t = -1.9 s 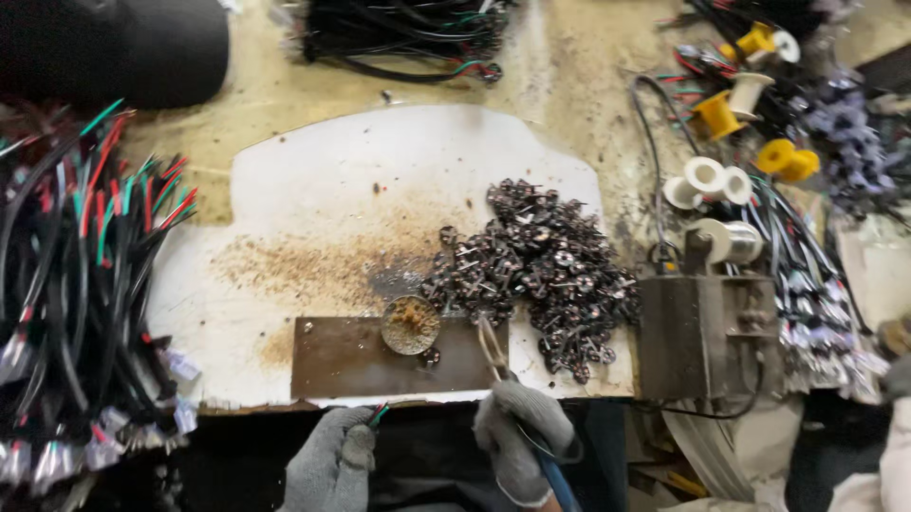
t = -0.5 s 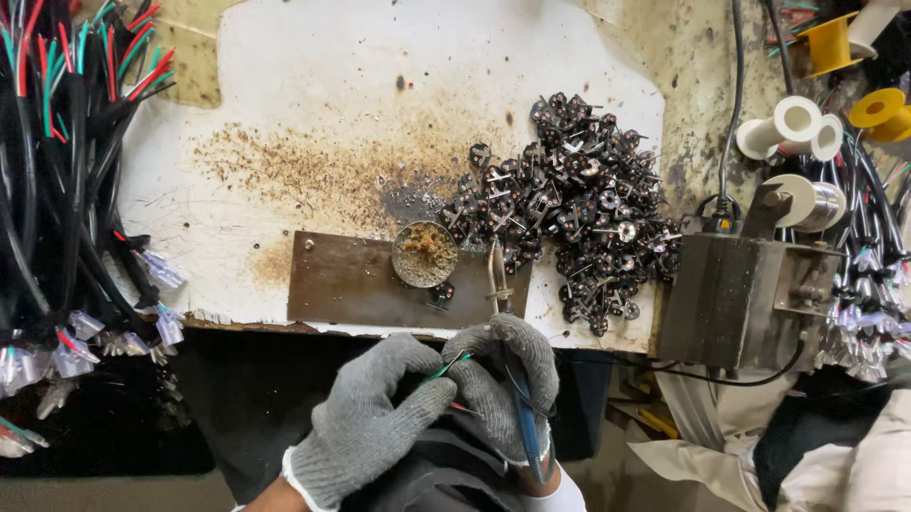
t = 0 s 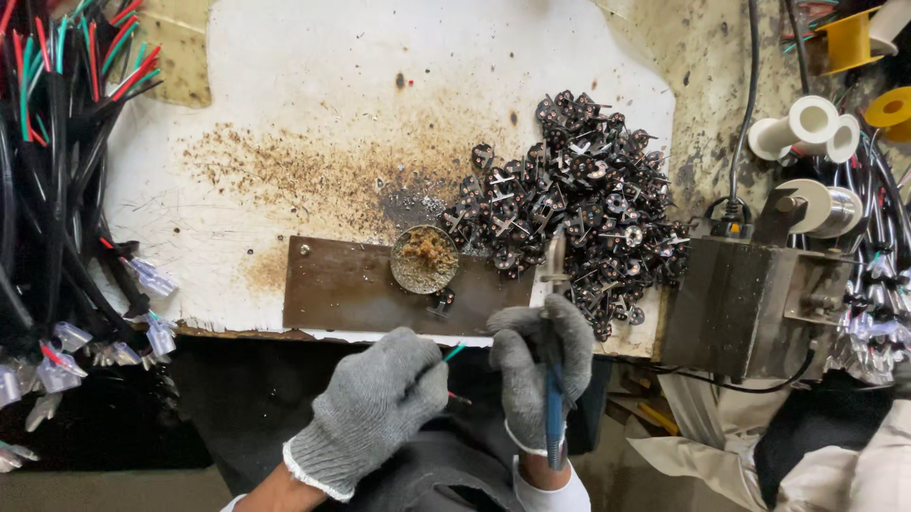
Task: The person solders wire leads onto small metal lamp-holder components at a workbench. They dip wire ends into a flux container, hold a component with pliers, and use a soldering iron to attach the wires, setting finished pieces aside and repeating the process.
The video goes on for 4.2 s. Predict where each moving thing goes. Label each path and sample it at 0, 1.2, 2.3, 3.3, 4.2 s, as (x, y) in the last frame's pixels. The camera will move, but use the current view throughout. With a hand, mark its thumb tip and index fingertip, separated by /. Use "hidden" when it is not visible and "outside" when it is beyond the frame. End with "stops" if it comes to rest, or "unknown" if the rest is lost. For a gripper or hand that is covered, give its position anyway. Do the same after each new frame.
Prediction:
blue-handled soldering iron: (554, 363) (517, 377) (480, 420) (480, 409) (490, 404)
black cable with colored leads: (438, 364) (401, 337) (410, 341) (406, 341) (403, 336)
left hand: (439, 373)/(433, 362) (416, 350)/(404, 326) (417, 361)/(401, 340) (414, 361)/(398, 343) (411, 357)/(392, 340)
right hand: (499, 344)/(544, 308) (491, 364)/(504, 328) (442, 417)/(453, 384) (446, 400)/(454, 374) (452, 396)/(456, 363)

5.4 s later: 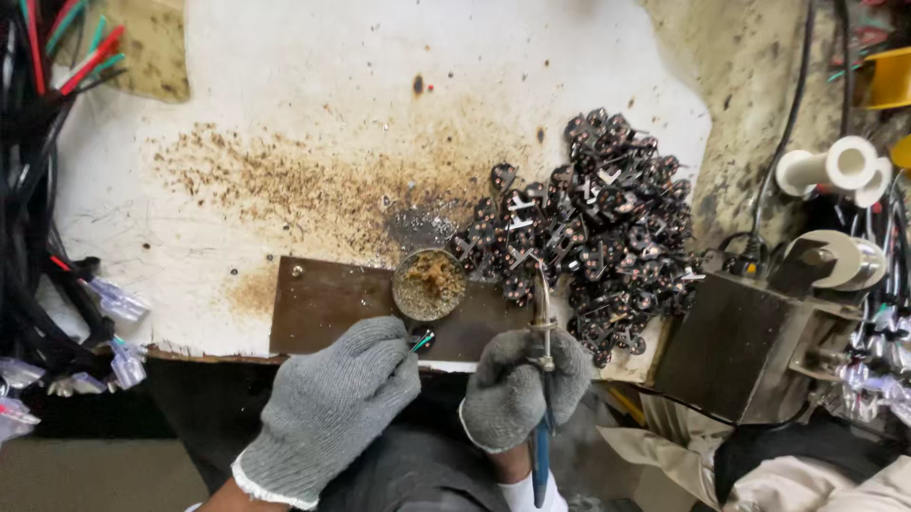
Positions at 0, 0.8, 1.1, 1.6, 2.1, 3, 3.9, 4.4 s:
blue-handled soldering iron: (545, 391) (501, 421) (504, 425) (549, 432) (530, 389) (618, 458) (528, 386) (502, 400)
black cable with colored leads: (414, 348) (421, 341) (422, 343) (421, 343) (401, 364) (428, 344) (428, 353) (434, 347)
left hand: (417, 361)/(405, 344) (423, 357)/(405, 347) (423, 363)/(405, 350) (423, 367)/(406, 353) (423, 370)/(411, 349) (430, 368)/(415, 359) stops
right hand: (527, 374)/(542, 341) (478, 439)/(529, 384) (475, 423)/(524, 364) (526, 445)/(576, 403) (515, 394)/(520, 354) (592, 443)/(590, 403) (511, 389)/(555, 325) (470, 403)/(482, 338)

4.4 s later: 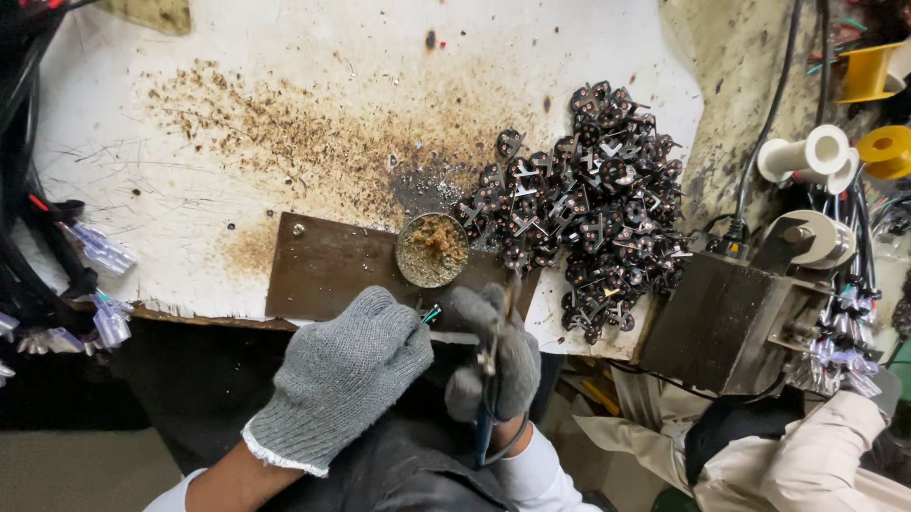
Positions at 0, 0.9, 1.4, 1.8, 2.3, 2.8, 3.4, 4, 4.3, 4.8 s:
blue-handled soldering iron: (491, 373) (533, 379) (513, 379) (518, 364) (528, 350) (468, 365) (453, 352) (462, 369) (464, 365) (503, 374)
black cable with colored leads: (423, 320) (417, 352) (426, 383) (435, 370) (403, 291) (384, 345) (398, 307) (382, 337) (392, 337) (401, 337)
small round lamp-holder component: (430, 313) (434, 325) (450, 358) (452, 347) (439, 338) (426, 329) (420, 324) (414, 319) stops
left hand: (423, 345)/(406, 336) (420, 385)/(419, 360) (434, 406)/(431, 386) (442, 394)/(440, 372) (433, 283)/(411, 285) (410, 339)/(398, 331) (396, 324)/(389, 315) (405, 339)/(390, 319) (413, 346)/(394, 329) (421, 345)/(400, 334)
right hand: (459, 376)/(471, 311) (464, 373)/(485, 354) (452, 400)/(507, 345) (458, 366)/(506, 323) (482, 327)/(499, 319) (401, 347)/(431, 331) (408, 344)/(438, 336) (418, 341)/(449, 342) (423, 335)/(447, 338) (472, 352)/(487, 332)

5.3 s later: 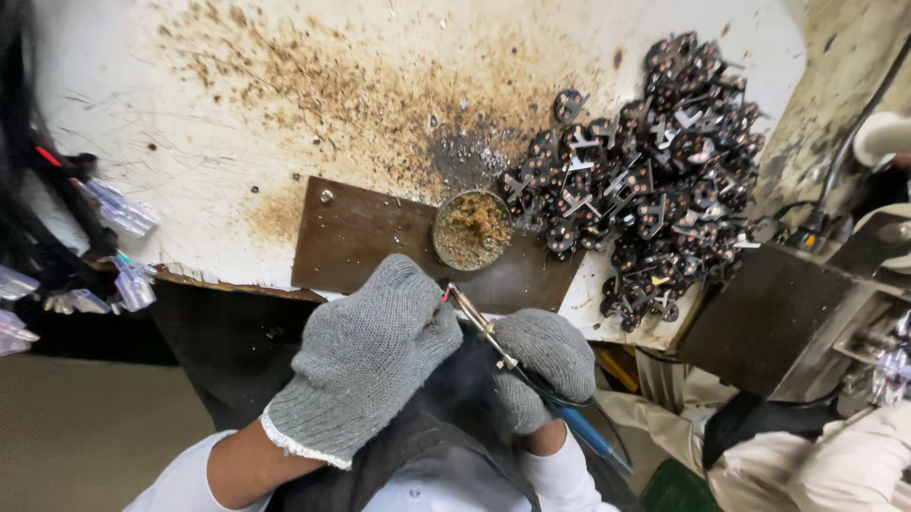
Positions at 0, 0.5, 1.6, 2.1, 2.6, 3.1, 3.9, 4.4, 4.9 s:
blue-handled soldering iron: (527, 377) (524, 373) (522, 387) (588, 366) (600, 346) (592, 345) (522, 327) (548, 321) (535, 333)
black cable with colored leads: (434, 310) (438, 301) (437, 307) (433, 299) (445, 293) (453, 283) (435, 294) (434, 296) (460, 291)
small round lamp-holder component: (446, 292) (447, 287) (446, 286) (443, 279) (455, 275) (459, 271) (448, 274) (450, 276) (465, 283)
left hand: (458, 324)/(434, 311) (454, 317)/(431, 306) (448, 312)/(427, 303) (451, 309)/(425, 302) (455, 295)/(433, 293) (459, 298)/(438, 290) (449, 293)/(427, 293) (452, 294)/(428, 295) (456, 311)/(445, 296)
right hand: (489, 368)/(497, 337) (494, 361)/(499, 327) (488, 377)/(497, 341) (543, 341)/(546, 328) (592, 308)/(618, 290) (571, 278)/(599, 268) (499, 301)/(504, 280) (507, 287)/(549, 272) (480, 303)/(534, 265)

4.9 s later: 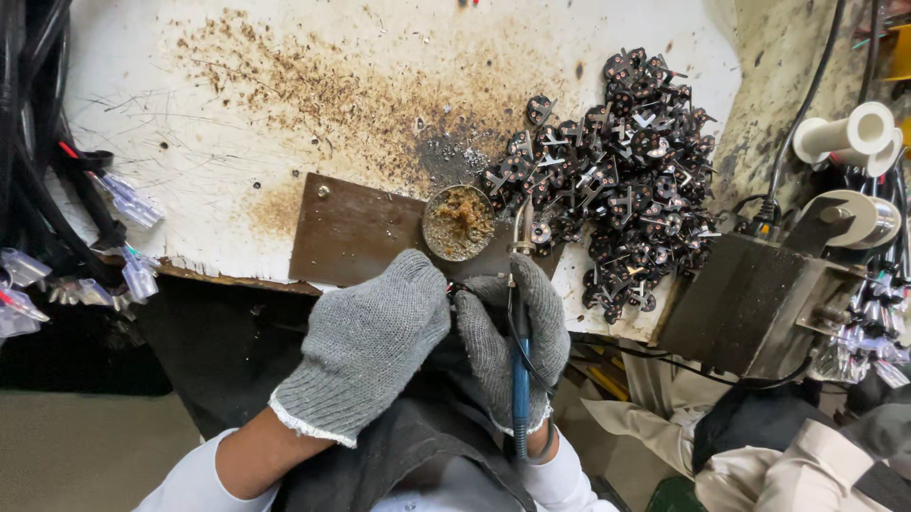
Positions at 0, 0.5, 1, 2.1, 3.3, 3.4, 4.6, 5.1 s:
blue-handled soldering iron: (520, 327) (526, 327) (517, 316) (502, 302) (544, 350) (577, 368) (529, 347) (539, 352)
black cable with colored leads: (447, 292) (446, 291) (386, 312) outside hidden hidden hidden hidden
small round lamp-holder component: (451, 287) (453, 290) (421, 278) outside hidden hidden hidden hidden
small round lamp-holder component: (493, 276) (487, 275) (482, 273) (455, 276) stops
black cable with colored leads: hidden hidden hidden hidden (384, 326) (390, 319) (408, 348) (407, 279)
left hand: (444, 309)/(433, 296) (443, 311)/(434, 297) (405, 332)/(381, 286) (119, 172)/(19, 121) (395, 347)/(401, 329) (396, 339)/(402, 322) (443, 355)/(430, 325) (427, 274)/(413, 266)
right hand: (466, 303)/(514, 262) (477, 298)/(526, 264) (482, 283)/(531, 260) (461, 279)/(489, 246) (518, 301)/(538, 290) (525, 294)/(544, 281) (465, 341)/(519, 306) (510, 318)/(540, 312)

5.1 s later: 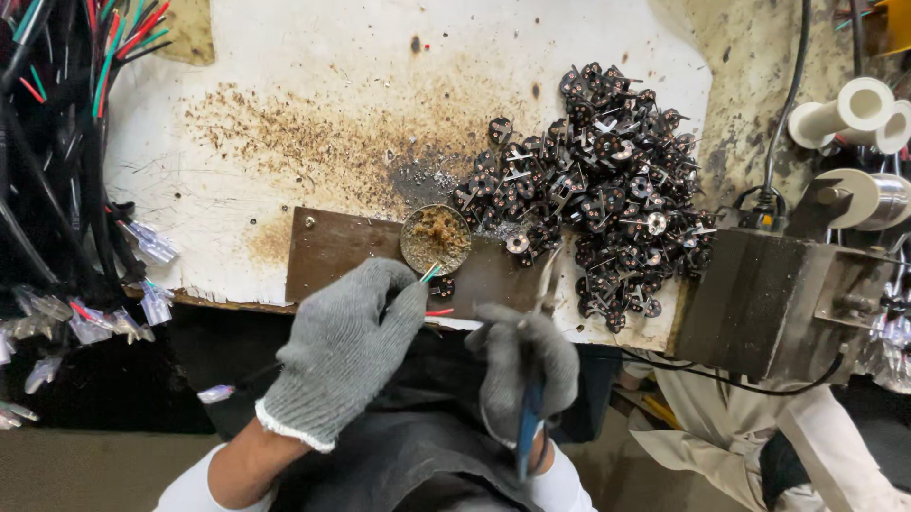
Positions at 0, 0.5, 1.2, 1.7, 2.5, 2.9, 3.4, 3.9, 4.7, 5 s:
blue-handled soldering iron: (535, 363) (477, 332) (533, 385) (526, 387) (536, 385) (504, 395) (521, 388) (669, 402) (558, 350) (557, 352)
black cable with colored leads: (399, 299) (372, 320) (419, 324) (406, 328) (405, 339) (405, 337) (408, 334) (409, 326) stops
left hand: (416, 292)/(405, 287) (398, 312)/(388, 300) (431, 338)/(420, 313) (431, 329)/(418, 306) (429, 340)/(414, 320) (431, 333)/(416, 316) (432, 335)/(417, 318) (433, 329)/(415, 315) (435, 332)/(420, 313) (435, 324)/(416, 303)
right hand: (505, 331)/(531, 322) (448, 319)/(447, 303) (499, 385)/(506, 354) (487, 396)/(497, 351) (499, 377)/(505, 346) (469, 392)/(481, 356) (482, 381)/(491, 343) (633, 389)/(640, 364) (537, 341)/(572, 312) (533, 338)/(568, 304)

